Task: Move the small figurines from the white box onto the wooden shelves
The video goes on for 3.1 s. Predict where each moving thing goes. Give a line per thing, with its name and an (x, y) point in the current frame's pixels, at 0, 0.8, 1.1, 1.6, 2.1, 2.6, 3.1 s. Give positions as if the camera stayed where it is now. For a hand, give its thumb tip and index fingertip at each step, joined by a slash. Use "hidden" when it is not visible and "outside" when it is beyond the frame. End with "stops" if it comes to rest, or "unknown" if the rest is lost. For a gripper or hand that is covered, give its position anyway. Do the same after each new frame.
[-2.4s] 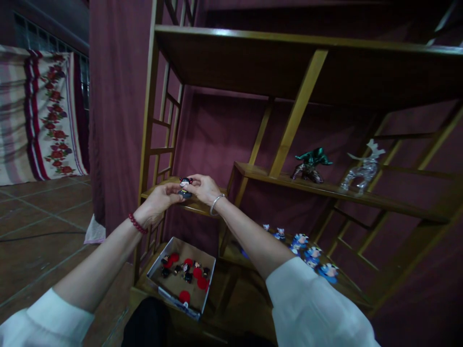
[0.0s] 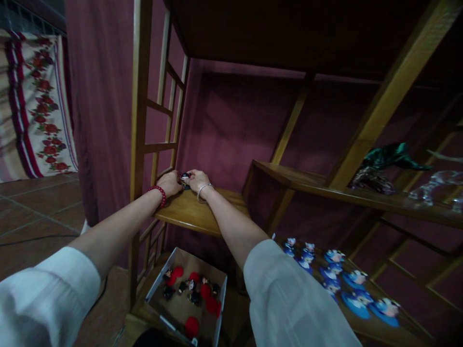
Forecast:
left hand: (184, 188)/(181, 180) (182, 188)/(179, 180) (183, 188)/(180, 179) (182, 188)/(180, 179) (177, 184)/(180, 181) (182, 205)/(187, 199) (183, 239)/(190, 235)
right hand: (185, 180)/(185, 175) (190, 184)/(188, 180) (188, 182)/(188, 175) (192, 183)/(189, 177) (195, 185)/(194, 179) (187, 201)/(181, 195) (193, 245)/(181, 227)

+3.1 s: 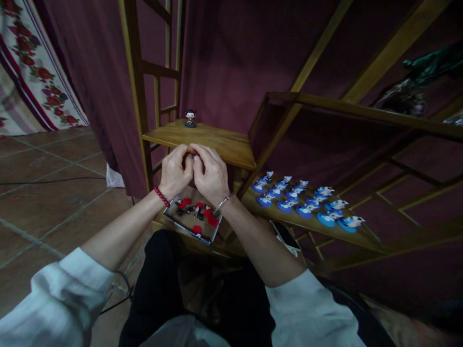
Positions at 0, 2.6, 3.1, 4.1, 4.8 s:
small black-haired figurine: (179, 212) hidden hidden (202, 222) (202, 224)
left hand: (189, 157)/(195, 155) (183, 214)/(184, 208) (186, 212)/(187, 211) (193, 215)/(194, 218) (193, 228)/(193, 223)
right hand: (198, 158)/(187, 144) (198, 230)/(196, 225) (198, 228)/(195, 224) (197, 223)/(198, 217) (199, 225)/(201, 221)

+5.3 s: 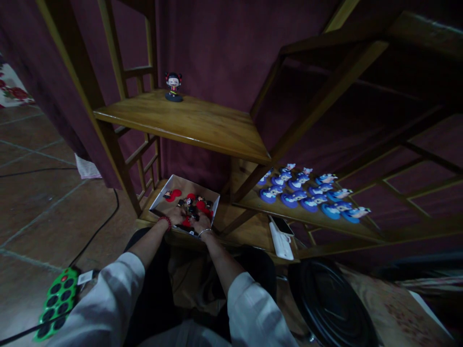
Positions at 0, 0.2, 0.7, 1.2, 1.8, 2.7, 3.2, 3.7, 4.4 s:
small black-haired figurine: (195, 218) (196, 218) (197, 214) (197, 213) (197, 211) stops
round red figurine base: (186, 222) (186, 222) (187, 215) (187, 213) (187, 210) stops
left hand: (184, 219)/(186, 219) (185, 220)/(189, 219) (188, 214)/(188, 211) (187, 214)/(186, 209) (186, 211)/(185, 207) (185, 208)/(186, 205) stops
right hand: (192, 220)/(194, 216) (192, 220)/(193, 215) (191, 216)/(194, 212) (192, 215)/(195, 211) (192, 213)/(194, 208) (191, 210)/(193, 207) stops

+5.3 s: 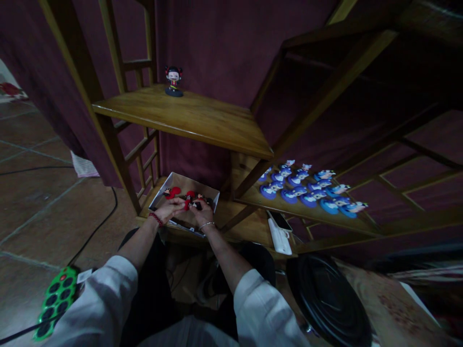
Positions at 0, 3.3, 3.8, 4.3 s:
left hand: (186, 205)/(185, 203) (183, 216)/(185, 213) unknown
right hand: (191, 206)/(192, 203) (185, 220)/(185, 213) (185, 222)/(185, 218) (186, 219)/(184, 214)

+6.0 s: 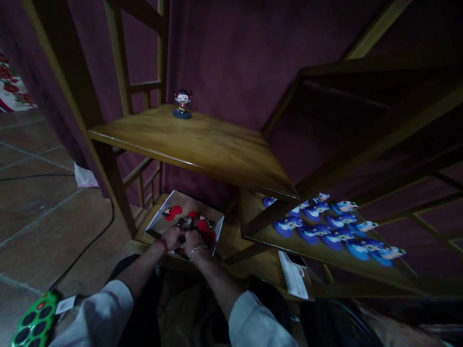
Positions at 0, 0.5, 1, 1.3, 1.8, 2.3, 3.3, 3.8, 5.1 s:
small black-haired figurine: hidden hidden (188, 239) (190, 238) (192, 236) (196, 233) stops
round red figurine base: hidden (181, 246) (181, 246) (181, 246) (182, 240) (186, 239) (190, 260) (188, 266) (189, 269)
right hand: (183, 246)/(180, 238) (185, 246)/(184, 238) (186, 243)/(186, 238) (188, 242)/(188, 236) (189, 239)/(190, 236) (192, 237)/(192, 230) (195, 242)/(194, 223) (195, 240)/(193, 221) (191, 246)/(187, 229)

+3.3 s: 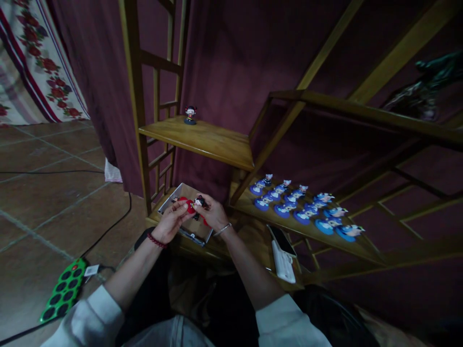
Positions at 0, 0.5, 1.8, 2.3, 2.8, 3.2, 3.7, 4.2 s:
small black-haired figurine: (199, 202) (198, 198) (197, 195) (190, 186) (191, 178) (190, 171) (186, 148) (193, 128)
round red figurine base: (190, 206) (189, 204) (189, 201) (183, 193) (184, 187) (180, 181) (176, 157) (184, 136)
left hand: (189, 206)/(188, 203) (188, 203)/(187, 202) (188, 203)/(187, 198) (181, 195)/(182, 187) (179, 189)/(185, 182) (177, 183)/(182, 174) (174, 163)/(178, 156) (181, 142)/(183, 139)
right hand: (195, 206)/(195, 195) (195, 202)/(194, 192) (192, 201)/(190, 192) (189, 193)/(186, 178) (193, 183)/(189, 167) (187, 186)/(186, 160) (182, 169)/(185, 134) (190, 146)/(194, 114)

